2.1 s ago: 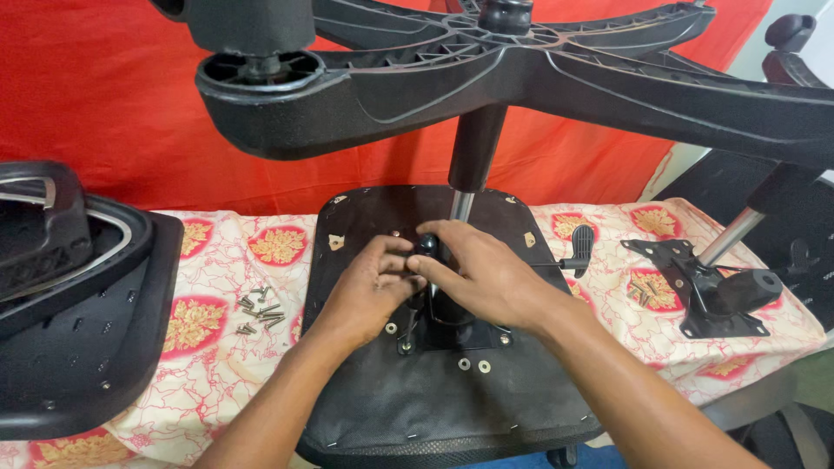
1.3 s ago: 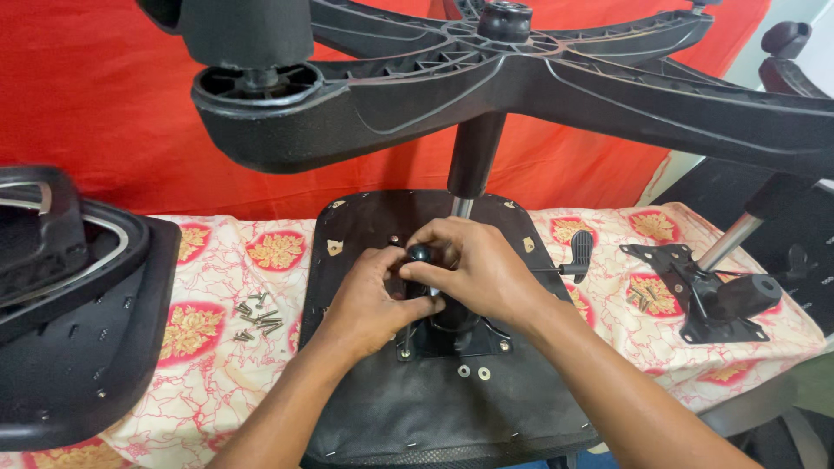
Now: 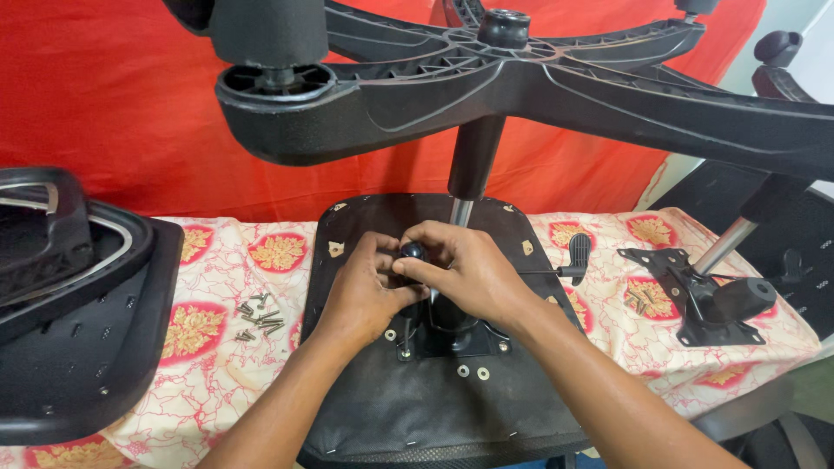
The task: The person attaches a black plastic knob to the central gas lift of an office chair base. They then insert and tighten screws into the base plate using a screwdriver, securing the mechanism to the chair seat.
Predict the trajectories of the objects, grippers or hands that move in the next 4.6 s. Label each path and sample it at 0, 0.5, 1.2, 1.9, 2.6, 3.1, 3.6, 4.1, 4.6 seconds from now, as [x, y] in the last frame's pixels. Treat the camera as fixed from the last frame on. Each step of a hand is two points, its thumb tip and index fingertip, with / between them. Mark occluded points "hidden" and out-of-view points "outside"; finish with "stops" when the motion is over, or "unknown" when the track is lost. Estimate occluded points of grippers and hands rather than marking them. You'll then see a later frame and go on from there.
left hand: [426, 291]/[401, 252] [428, 293]/[402, 252] [428, 289]/[420, 257] [423, 286]/[405, 250] [427, 297]/[407, 252] [424, 311]/[405, 278] [418, 296]/[398, 259] [423, 306]/[417, 271] [422, 297]/[401, 261]
right hand: [400, 267]/[404, 251] [410, 261]/[394, 233] [410, 261]/[417, 234] [414, 255]/[426, 250] [424, 264]/[405, 247] [412, 267]/[414, 252] [412, 274]/[403, 252] [412, 270]/[398, 247] [409, 267]/[392, 247]

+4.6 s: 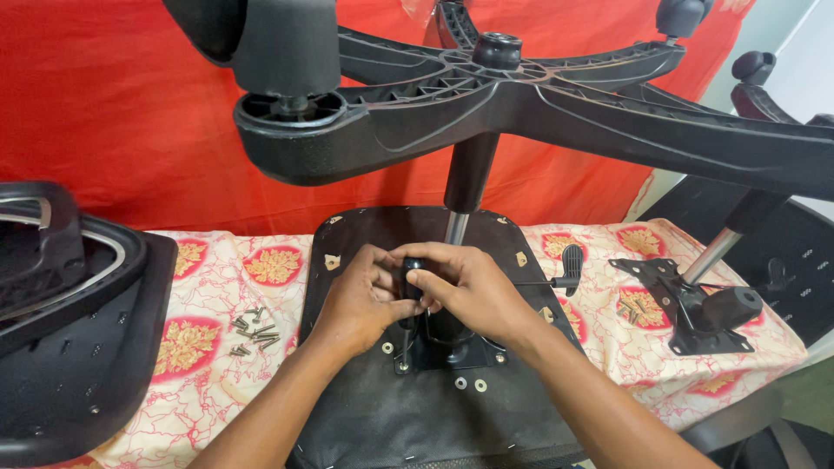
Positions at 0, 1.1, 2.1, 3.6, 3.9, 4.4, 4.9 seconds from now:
left hand: [419, 305]/[398, 269] [426, 313]/[418, 274] [418, 296]/[412, 279] [422, 298]/[420, 278] [424, 299]/[411, 282] [435, 291]/[413, 262] [431, 303]/[421, 278]
right hand: [408, 276]/[390, 256] [420, 292]/[397, 272] [406, 263]/[406, 246] [408, 265]/[402, 249] [400, 277]/[415, 257] [405, 279]/[402, 262] [413, 268]/[417, 263]

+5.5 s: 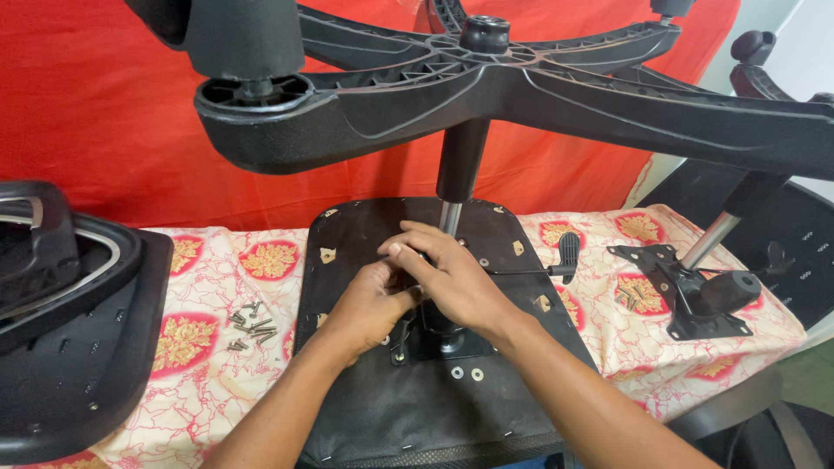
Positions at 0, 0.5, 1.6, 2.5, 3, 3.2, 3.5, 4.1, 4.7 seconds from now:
black-handled screwdriver: [407, 279] [403, 267] [416, 271] [425, 278] stops
left hand: [427, 289]/[430, 276] [420, 287]/[400, 266] [419, 304]/[426, 283] [426, 313]/[426, 289] [425, 313]/[421, 296] [421, 320]/[431, 292] [422, 312]/[421, 291] [430, 313]/[417, 291] [430, 318]/[427, 291]
right hand: [393, 252]/[381, 253] [407, 256]/[388, 244] [412, 271]/[409, 251] [410, 278]/[415, 248] [404, 282]/[420, 255] [414, 286]/[408, 269] [404, 282]/[420, 272] [406, 274]/[421, 259] [413, 270]/[410, 264]

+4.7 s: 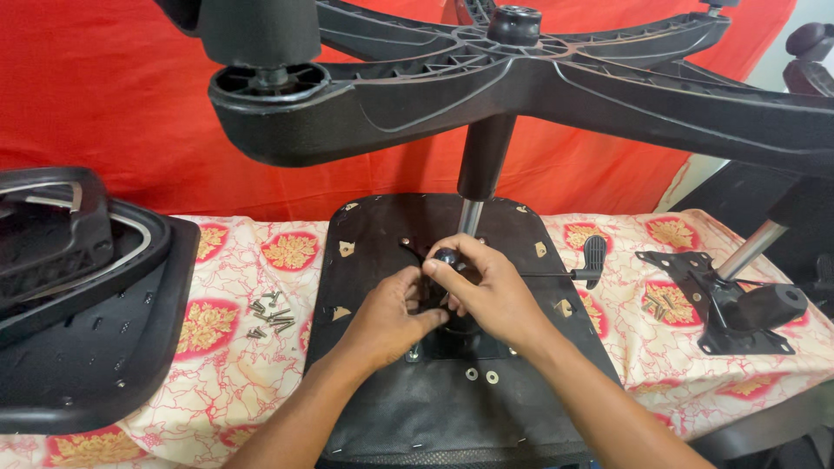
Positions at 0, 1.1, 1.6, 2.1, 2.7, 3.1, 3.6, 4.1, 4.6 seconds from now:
black-handled screwdriver: [440, 274] [429, 272] [426, 270] [419, 272] [426, 265] [427, 262] [446, 268] [435, 266] [435, 272]
left hand: [446, 315]/[444, 288] [433, 298]/[419, 271] [431, 295]/[412, 269] [428, 297]/[418, 275] [433, 297]/[420, 292] [436, 288]/[440, 276] [441, 294]/[448, 274] [444, 290]/[449, 279] [448, 304]/[434, 282]
right hand: [429, 266]/[427, 260] [420, 261]/[415, 246] [422, 259]/[407, 241] [413, 265]/[396, 250] [423, 260]/[404, 234] [419, 262]/[423, 236] [429, 257]/[432, 239] [430, 264]/[418, 241] [425, 269]/[425, 247]

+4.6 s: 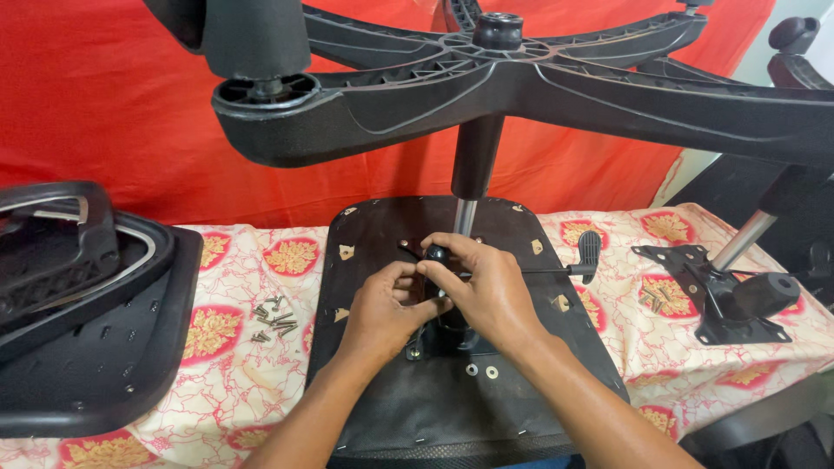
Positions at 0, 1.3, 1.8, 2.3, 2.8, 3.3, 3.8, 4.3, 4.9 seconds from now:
black-handled screwdriver: [434, 268] [564, 269] [558, 269] [553, 272] [545, 271] [554, 273] stops
left hand: [447, 300]/[434, 279] [561, 298]/[553, 284] [558, 300]/[545, 284] [554, 303]/[538, 292] [552, 301]/[531, 289] [562, 297]/[543, 264] [562, 289]/[561, 259] [568, 294]/[568, 272] [562, 299]/[545, 279]
right hand: [424, 265]/[423, 244] [574, 273]/[564, 244] [577, 268]/[561, 243] [573, 273]/[552, 246] [559, 267]/[547, 245] [569, 268]/[543, 252] [570, 260]/[547, 243] [573, 273]/[558, 242] [560, 271]/[564, 248]

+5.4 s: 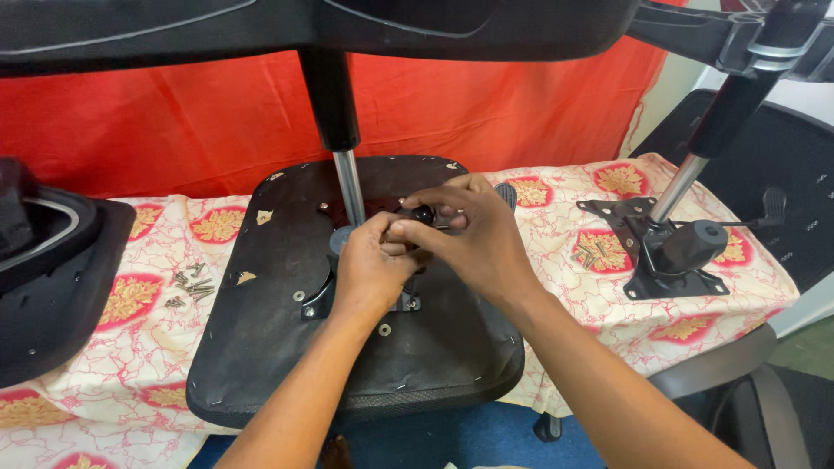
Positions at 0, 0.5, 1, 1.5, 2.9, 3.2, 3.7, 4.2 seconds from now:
left hand: [427, 253]/[415, 236] [427, 254]/[408, 240] [428, 254]/[418, 234] [429, 251]/[423, 229] [422, 252]/[419, 232] [428, 243]/[425, 225] [423, 235]/[419, 212] [417, 233]/[409, 212]
right hand: [408, 236]/[416, 206] [407, 221]/[419, 202] [408, 222]/[412, 203] [410, 224]/[414, 188] [408, 222]/[418, 191] [415, 216]/[417, 162] [407, 213]/[417, 160] [407, 217]/[424, 164]

